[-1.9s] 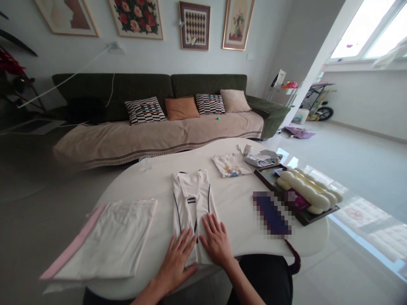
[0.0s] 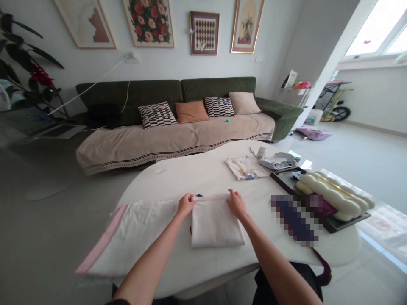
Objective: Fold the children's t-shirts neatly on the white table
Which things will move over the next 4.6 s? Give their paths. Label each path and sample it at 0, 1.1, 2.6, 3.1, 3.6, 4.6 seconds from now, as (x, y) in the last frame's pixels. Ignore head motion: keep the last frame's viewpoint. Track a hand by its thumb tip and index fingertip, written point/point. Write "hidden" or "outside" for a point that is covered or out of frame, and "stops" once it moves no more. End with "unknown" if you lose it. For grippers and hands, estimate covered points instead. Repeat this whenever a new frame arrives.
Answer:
white number 7 t-shirt with navy trim: (215, 220) (218, 225) (200, 244) (208, 246) (211, 243) (253, 163)
left hand: (195, 200)/(195, 194) (215, 234)/(215, 218) unknown
right hand: (230, 199)/(228, 191) (218, 231)/(216, 217) (195, 238)/(197, 223) (235, 230)/(235, 224) (225, 229)/(224, 226) (263, 159)/(266, 154)

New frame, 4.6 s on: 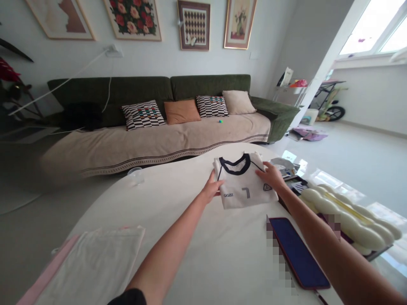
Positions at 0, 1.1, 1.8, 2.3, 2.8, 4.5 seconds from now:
white t-shirt with pink rainbow print: (95, 269) (105, 281) (76, 304) outside (140, 297) (197, 252)
left hand: (225, 182)/(216, 171) (103, 246)/(111, 243) outside unknown
right hand: (257, 170)/(261, 163) outside/(172, 291) outside outside (260, 273)/(257, 261) unknown

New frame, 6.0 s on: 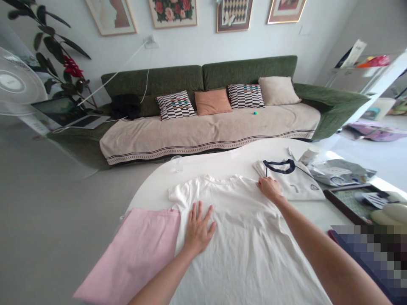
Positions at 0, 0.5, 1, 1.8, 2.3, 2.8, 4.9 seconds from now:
white t-shirt with pink rainbow print: (238, 239) (242, 236) (241, 231) (241, 241) (244, 247) (246, 252) (255, 255)
right hand: (259, 183)/(260, 187) (255, 183)/(255, 184) (260, 176)/(258, 177) unknown

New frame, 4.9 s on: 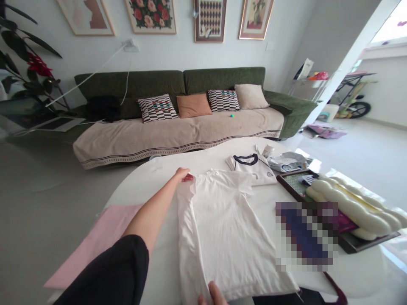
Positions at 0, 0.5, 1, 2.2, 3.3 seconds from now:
white t-shirt with pink rainbow print: (223, 233) (224, 231) (223, 232) (211, 237) (209, 235)
left hand: (191, 169)/(189, 171) (193, 181)/(194, 176) (216, 194)/(211, 181) unknown

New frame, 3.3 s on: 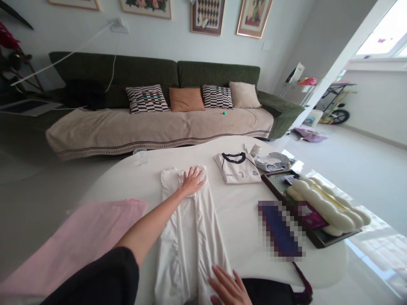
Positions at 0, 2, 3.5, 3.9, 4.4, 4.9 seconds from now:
white t-shirt with pink rainbow print: (191, 233) (184, 238) (184, 229) (184, 184) (186, 230) (185, 225)
left hand: (204, 182)/(203, 172) (164, 213)/(166, 214) (161, 209)/(158, 205) (140, 202)/(141, 192) (162, 228)/(172, 217) (163, 253)/(166, 238)
right hand: (214, 295)/(206, 282) (200, 214)/(204, 217) unknown

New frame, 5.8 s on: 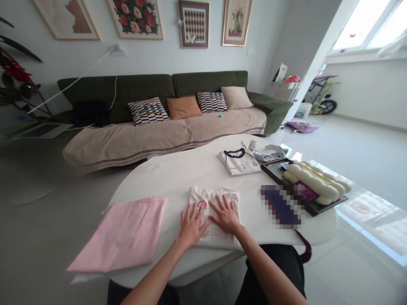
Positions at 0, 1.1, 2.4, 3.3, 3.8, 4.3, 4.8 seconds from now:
white t-shirt with pink rainbow print: (214, 216) (216, 233) (243, 162) stops
pink t-shirt: (124, 236) (124, 236) (124, 236) (137, 233) (128, 244) (189, 255) (196, 149)
left hand: (207, 225)/(204, 209) (202, 243)/(199, 238) (220, 185)/(217, 178) (139, 207)/(144, 204) outside (98, 227)/(93, 233) (84, 162)/(90, 157)
right hand: (210, 219)/(211, 203) (244, 239)/(245, 236) (250, 171)/(249, 165) (218, 242)/(215, 228) (149, 283)/(141, 281) (263, 200)/(265, 195) (296, 142)/(282, 133)

